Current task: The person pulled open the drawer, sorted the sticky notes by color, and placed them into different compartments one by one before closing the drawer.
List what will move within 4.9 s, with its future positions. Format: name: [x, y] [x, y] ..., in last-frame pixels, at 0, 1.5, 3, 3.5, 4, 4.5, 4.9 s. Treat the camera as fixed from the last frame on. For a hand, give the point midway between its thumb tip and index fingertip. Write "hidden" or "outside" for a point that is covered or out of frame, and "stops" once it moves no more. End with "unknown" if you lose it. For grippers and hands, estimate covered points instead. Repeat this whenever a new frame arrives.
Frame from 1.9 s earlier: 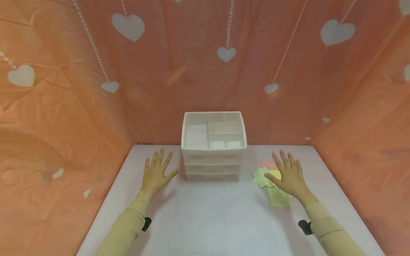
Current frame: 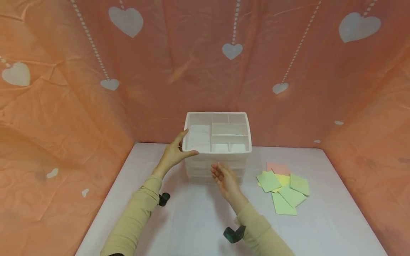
clear plastic drawer: [215, 171] [215, 182] stops
right hand: [215, 163] [217, 189] [266, 193] [277, 182] [273, 184] [278, 182] [283, 180]

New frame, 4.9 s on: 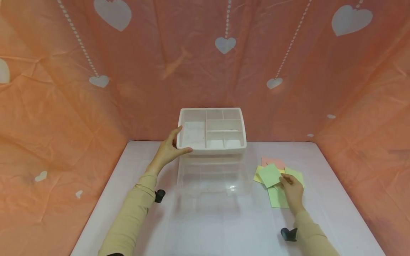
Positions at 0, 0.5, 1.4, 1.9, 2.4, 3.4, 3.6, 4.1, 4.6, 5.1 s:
green sticky note pad: [270, 175] [271, 173] [257, 157] [222, 161] [199, 174] [195, 179] stops
right hand: [278, 176] [279, 174] [269, 156] [232, 154] [207, 164] [200, 169] [200, 168] [214, 158] [259, 152] [291, 161]

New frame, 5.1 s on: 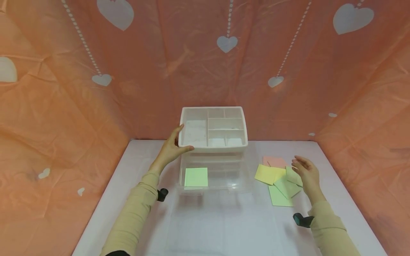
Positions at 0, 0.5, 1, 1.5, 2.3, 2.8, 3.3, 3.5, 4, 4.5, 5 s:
green sticky note pad: [294, 176] [294, 176] [295, 175] [295, 175] [294, 176] [293, 176] [291, 175] [291, 173] [292, 166] [275, 156] [250, 157]
right hand: [292, 159] [301, 174] [302, 184] [297, 183] [298, 182] [299, 180] [298, 177] [298, 175] [300, 167] [286, 155] [260, 152]

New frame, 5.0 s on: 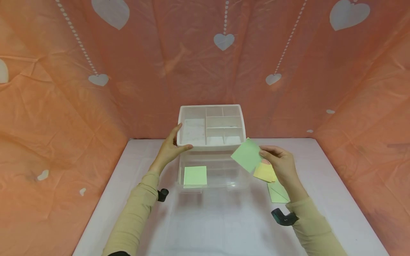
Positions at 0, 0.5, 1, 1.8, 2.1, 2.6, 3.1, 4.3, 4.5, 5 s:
green sticky note pad: [248, 155] [228, 165] [221, 174] stops
right hand: [258, 150] [234, 156] [223, 164] [221, 157] [223, 157] [237, 156] [262, 162] [287, 182] [287, 186] [291, 189]

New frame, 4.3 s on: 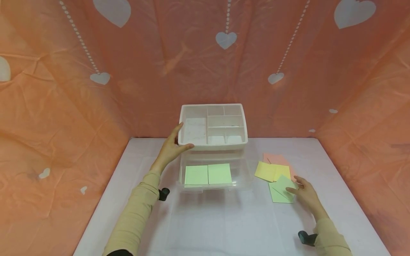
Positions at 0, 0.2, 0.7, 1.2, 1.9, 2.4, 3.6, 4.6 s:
green sticky note pad: [284, 186] [285, 186] [286, 186] [288, 184] [287, 179] [286, 172] [279, 156] [251, 154]
right hand: [288, 182] [289, 186] [292, 190] [292, 187] [293, 181] [293, 173] [286, 158] [261, 150]

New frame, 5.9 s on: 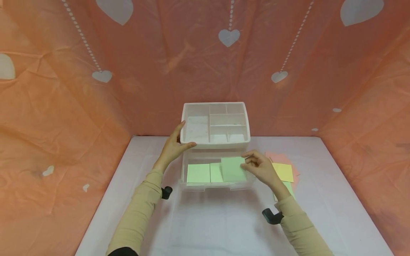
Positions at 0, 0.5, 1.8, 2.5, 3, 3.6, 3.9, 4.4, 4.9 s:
green sticky note pad: [288, 189] [288, 189] [288, 189] [288, 189] [282, 190] [282, 190] [281, 190] [282, 186] [280, 172]
right hand: [239, 162] [238, 163] [263, 162] [284, 179] [288, 188] [289, 190] [290, 188] [292, 183] [292, 173]

